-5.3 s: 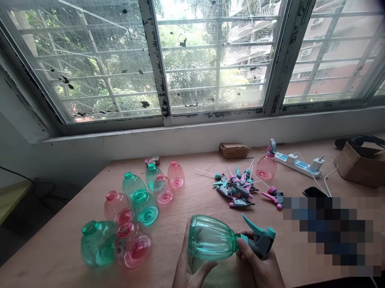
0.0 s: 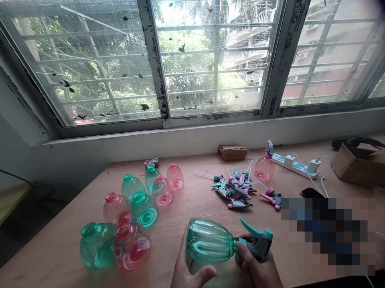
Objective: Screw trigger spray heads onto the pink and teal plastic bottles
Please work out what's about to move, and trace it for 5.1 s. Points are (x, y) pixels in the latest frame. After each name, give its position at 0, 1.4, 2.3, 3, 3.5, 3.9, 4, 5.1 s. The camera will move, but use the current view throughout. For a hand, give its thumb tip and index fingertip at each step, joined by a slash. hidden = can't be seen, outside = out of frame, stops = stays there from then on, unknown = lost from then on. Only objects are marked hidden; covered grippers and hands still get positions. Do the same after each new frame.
left hand: (211, 263)/(194, 224) (205, 255)/(191, 223) (211, 264)/(190, 223) (213, 263)/(191, 224) (211, 259)/(193, 224) stops

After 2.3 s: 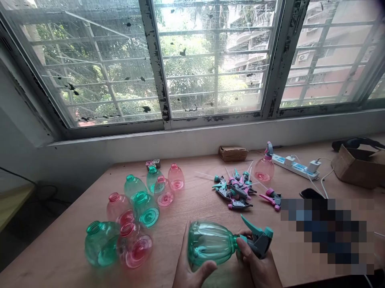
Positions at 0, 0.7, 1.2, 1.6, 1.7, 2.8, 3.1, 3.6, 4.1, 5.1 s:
left hand: (211, 261)/(191, 223) (213, 261)/(192, 223) (211, 257)/(194, 223) (214, 257)/(193, 223) (212, 258)/(193, 224) (211, 256)/(197, 223) (210, 257)/(198, 226) (207, 253)/(198, 225) (207, 254)/(193, 223) (210, 257)/(195, 225)

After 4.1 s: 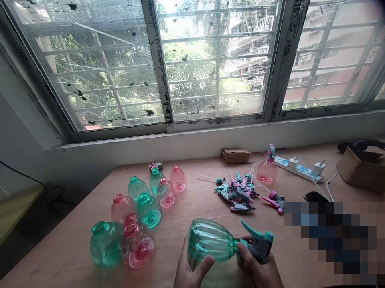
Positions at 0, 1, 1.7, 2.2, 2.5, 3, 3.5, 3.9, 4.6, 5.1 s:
teal plastic bottle: (211, 240) (213, 240) (212, 238) (211, 242) (214, 236) (214, 234) (216, 233) (219, 234) (217, 234) (215, 240)
teal and grey trigger spray head: (257, 244) (261, 244) (258, 243) (257, 244) (260, 242) (260, 242) (261, 241) (266, 241) (266, 241) (261, 242)
left hand: (209, 256)/(196, 225) (212, 259)/(197, 227) (208, 255)/(195, 225) (207, 251)/(197, 227) (209, 254)/(194, 224) (209, 253)/(193, 226) (204, 253)/(194, 228) (208, 251)/(199, 229) (208, 252)/(199, 231) (202, 251)/(199, 236)
right hand: (240, 240)/(239, 242) (242, 240)/(242, 242) (241, 241)/(241, 243) (240, 242)/(241, 246) (241, 240)/(242, 245) (241, 241)/(242, 245) (242, 239)/(243, 244) (245, 238)/(247, 241) (245, 239)/(248, 242) (242, 238)/(244, 243)

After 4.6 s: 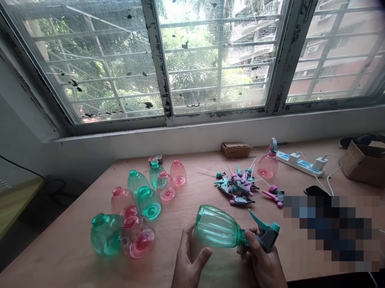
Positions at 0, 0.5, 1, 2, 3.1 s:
teal plastic bottle: (217, 226) (214, 232) (216, 229) (218, 229) (209, 246)
teal and grey trigger spray head: (265, 234) (260, 235) (261, 233) (263, 235) (254, 242)
left hand: (207, 244)/(199, 223) (202, 243)/(198, 228) (201, 238)/(201, 228) (198, 233)/(199, 219) (196, 242)/(191, 218)
right hand: (245, 231)/(246, 234) (241, 230)/(243, 235) (242, 230)/(243, 234) (243, 230)/(245, 232) (238, 240)/(234, 241)

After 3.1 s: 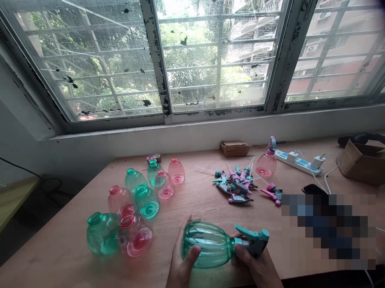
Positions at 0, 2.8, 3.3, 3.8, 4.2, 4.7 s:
teal plastic bottle: (207, 245) (216, 219) (266, 192) (281, 183) (289, 177) (290, 177)
teal and grey trigger spray head: (253, 241) (267, 235) (321, 197) (304, 166) (297, 154) (297, 154)
pink plastic bottle: (136, 236) (136, 236) (136, 236) (136, 236) (136, 236) (189, 221)
right hand: (237, 239)/(233, 240) (252, 226)/(244, 237) (304, 195)/(301, 203) unknown

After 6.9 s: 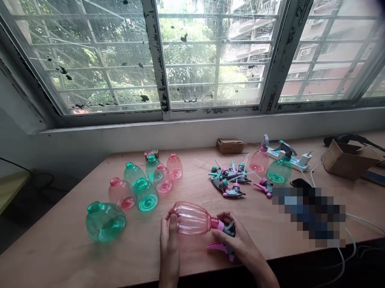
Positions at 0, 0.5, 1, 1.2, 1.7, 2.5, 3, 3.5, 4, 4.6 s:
pink plastic bottle: (192, 219) (196, 219) (194, 215) (196, 215) (199, 213) (197, 214) (197, 212) (196, 212) (197, 210) (199, 209)
pink and grey trigger spray head: (226, 236) (231, 232) (227, 234) (229, 232) (231, 230) (229, 232) (227, 233) (227, 231) (228, 231) (230, 232)
left hand: (172, 213)/(175, 206) (194, 223)/(182, 205) (191, 217)/(182, 204) (192, 217)/(182, 205) (197, 223)/(182, 207) (190, 217)/(181, 209) (195, 221)/(176, 208) (198, 218)/(179, 208) (194, 215)/(178, 208) (195, 216)/(182, 204)
right hand: (214, 231)/(217, 220) (221, 222)/(219, 220) (216, 227)/(215, 225) (218, 222)/(216, 223) (219, 222)/(219, 222) (218, 223)/(217, 224) (217, 222)/(215, 224) (218, 221)/(217, 222) (217, 223)/(217, 224) (218, 225)/(220, 225)

